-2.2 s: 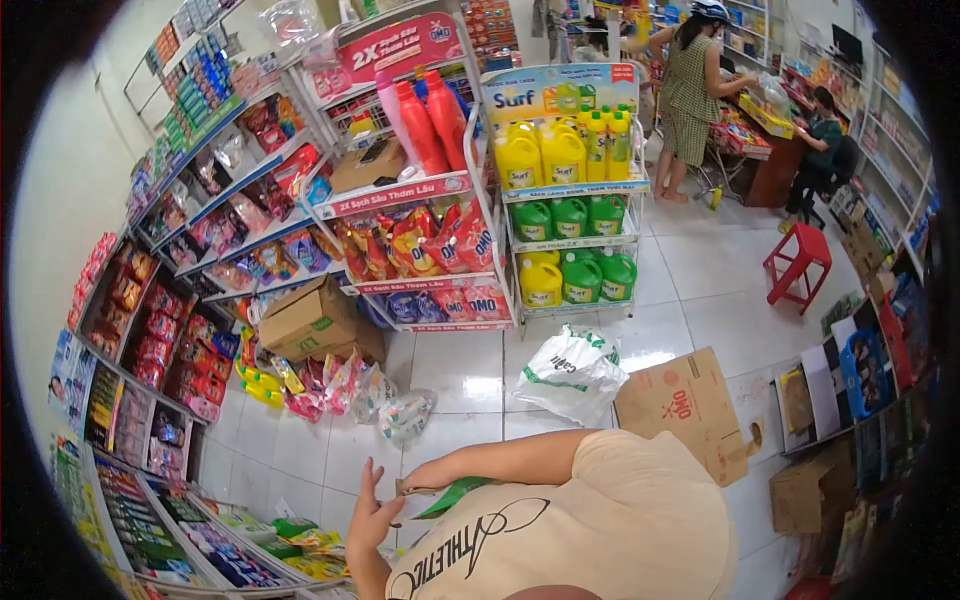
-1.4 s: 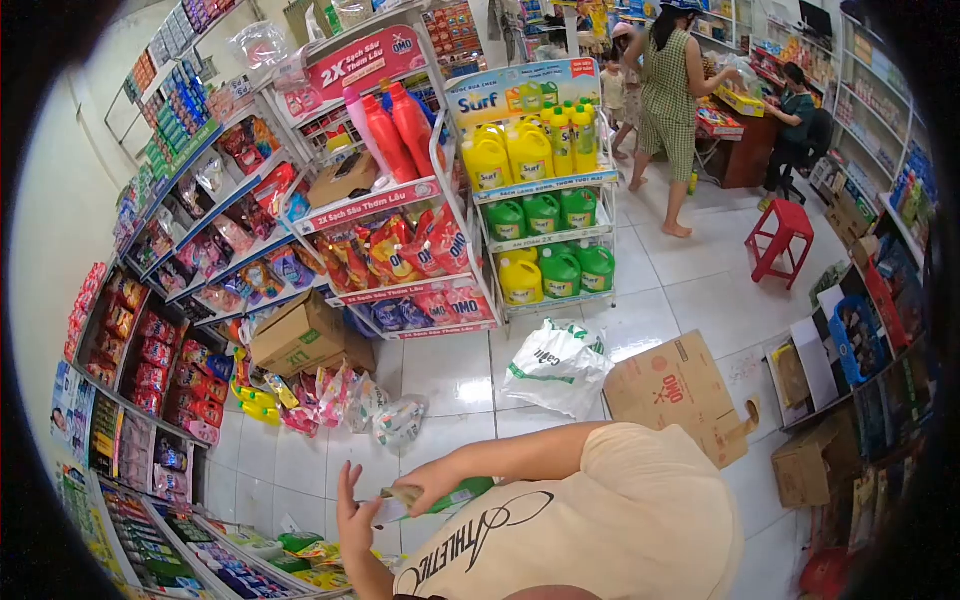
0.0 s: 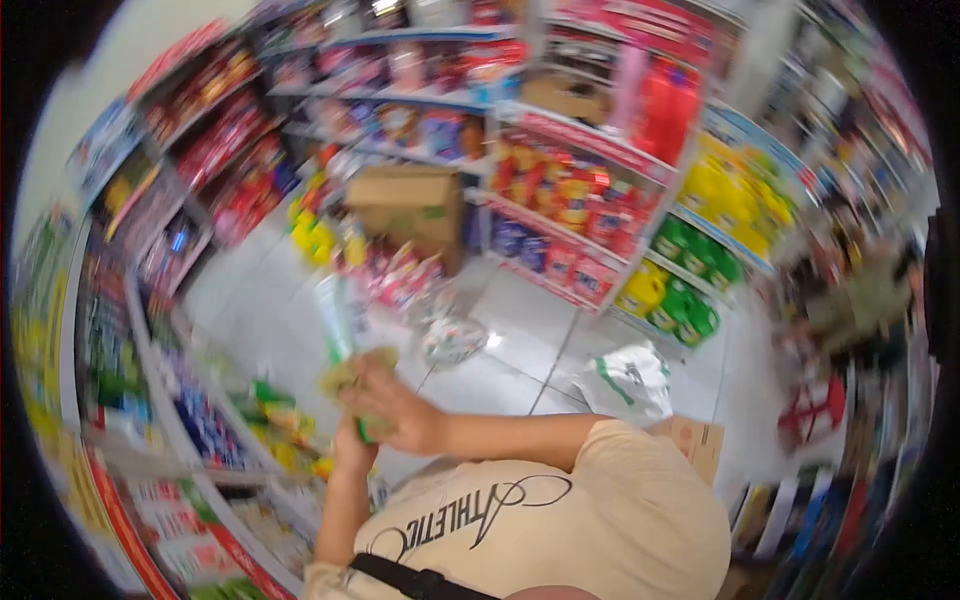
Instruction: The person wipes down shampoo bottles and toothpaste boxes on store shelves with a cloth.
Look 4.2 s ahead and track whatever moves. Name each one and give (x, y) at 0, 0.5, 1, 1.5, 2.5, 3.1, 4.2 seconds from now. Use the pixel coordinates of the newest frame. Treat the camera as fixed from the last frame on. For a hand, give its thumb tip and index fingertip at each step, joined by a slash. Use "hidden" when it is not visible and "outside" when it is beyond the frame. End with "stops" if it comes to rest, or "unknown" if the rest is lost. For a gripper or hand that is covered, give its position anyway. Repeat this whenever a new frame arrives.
green and white toothpaste box: (343, 354) (270, 307) (236, 235) (204, 196) (236, 100) (273, 39) (280, 28)
olive green cloth: (365, 384) (274, 308) (243, 194) (225, 171) (232, 119) (265, 135) (266, 123)
left hand: (338, 399)/(365, 385) (274, 331)/(279, 325) (227, 249)/(235, 247) (186, 202)/(196, 204) (224, 110)/(227, 106) (262, 46)/(265, 41) (279, 34)/(278, 30)
right hand: (367, 433)/(343, 391) (278, 332)/(269, 305) (244, 195)/(244, 198) (228, 162)/(228, 168) (234, 115)/(234, 118) (265, 133)/(272, 134) (267, 119)/(273, 120)

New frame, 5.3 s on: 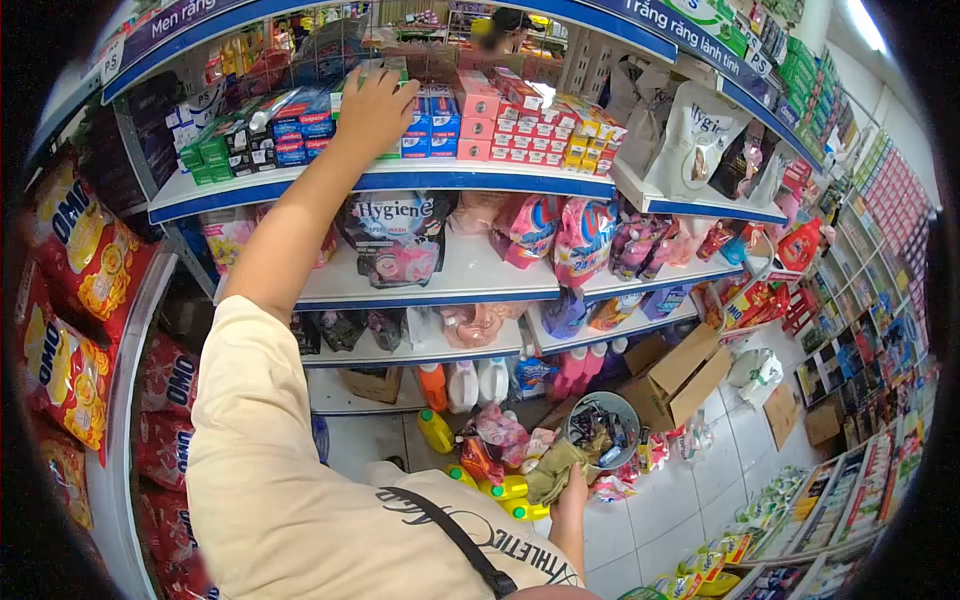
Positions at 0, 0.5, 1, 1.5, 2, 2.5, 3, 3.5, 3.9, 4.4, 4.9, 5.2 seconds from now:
olive green cloth: (554, 469) (537, 478) (533, 484) (536, 477) (530, 435) (553, 438) (557, 443) (549, 476) (544, 471) (551, 469) (533, 486) (556, 488)
blue toothpaste box: (442, 103) (447, 107) (451, 125) (438, 238) (512, 422) (524, 443) (540, 451) (521, 460) (527, 476) (530, 476) (521, 487) (542, 509)
left hand: (407, 104)/(415, 81) (444, 143)/(446, 112) (456, 152)/(470, 126) (423, 275)/(419, 233) (519, 436)/(515, 424) (530, 451)/(537, 429) (539, 471)/(554, 443) (511, 467)/(525, 443) (520, 488)/(535, 463) (520, 489)/(537, 466) (517, 477)/(530, 456) (531, 493)/(554, 472)
right hand: (578, 463)/(568, 455) (560, 472)/(551, 463) (547, 483)/(537, 477) (557, 469)/(549, 459) (516, 460)/(536, 433) (555, 457)/(574, 424) (552, 463)/(557, 443) (550, 473)/(548, 464) (542, 472)/(530, 466) (549, 467)/(534, 457) (532, 490)/(519, 484) (556, 484)/(541, 478)

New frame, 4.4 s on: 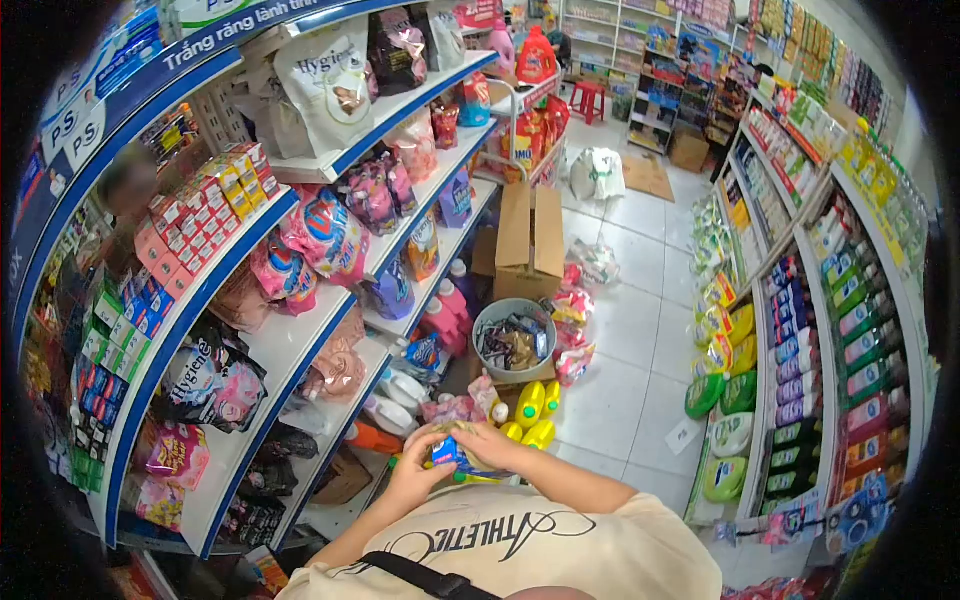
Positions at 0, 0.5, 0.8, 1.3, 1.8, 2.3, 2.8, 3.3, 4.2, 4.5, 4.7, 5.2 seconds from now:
olive green cloth: (458, 432) (477, 448) (478, 441) (518, 393) (519, 367) (525, 360) (522, 352) (588, 382) (572, 397) (570, 400) (563, 400) (555, 408)
blue toothpaste box: (447, 454) (461, 463) (483, 467) (464, 429) (484, 425) (484, 417) (494, 411) (235, 316) (134, 290) stops
left hand: (452, 469)/(445, 442) (439, 465)/(432, 440) (457, 468)/(454, 437) (419, 446)/(410, 426) (464, 449)/(458, 420) (466, 439)/(469, 416) (480, 429)/(490, 406) (259, 379)/(225, 353) (156, 299)/(131, 284) (152, 297)/(130, 280) (151, 296)/(130, 277) (154, 306)/(141, 285)
right hand: (451, 435)/(438, 437) (476, 453)/(470, 455) (470, 441)/(461, 444) (524, 411)/(521, 393) (512, 394)/(511, 368) (514, 397)/(512, 367) (513, 392)/(505, 365) (601, 379)/(593, 372) (581, 390)/(573, 386) (578, 392)/(570, 387) (573, 394)/(565, 390) (563, 399)/(554, 396)

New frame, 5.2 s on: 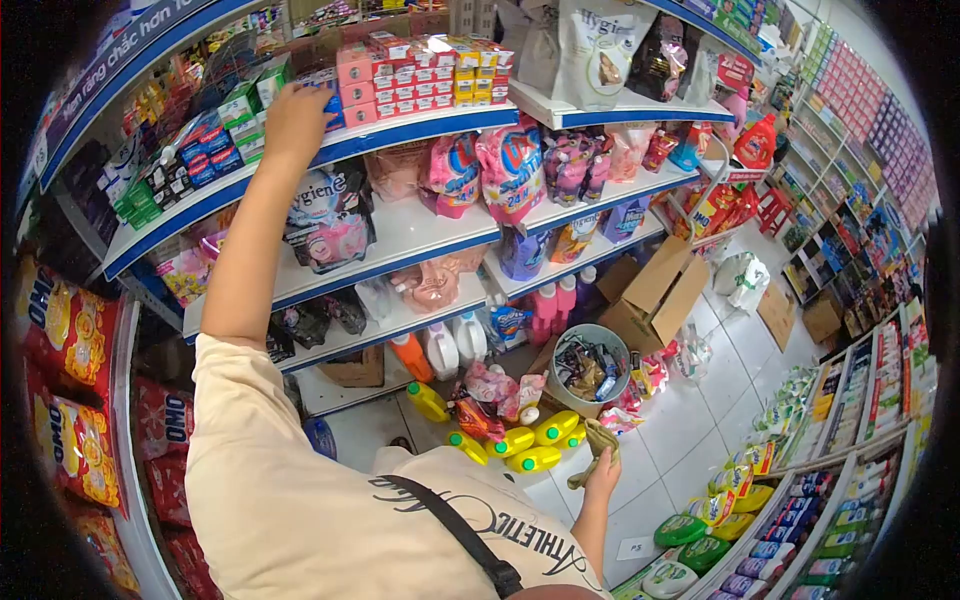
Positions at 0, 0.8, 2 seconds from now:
pink toothpaste box: (354, 61) (354, 64) (292, 152)
left hand: (327, 116)/(326, 90) (356, 79)/(358, 42) (316, 268)/(261, 260)

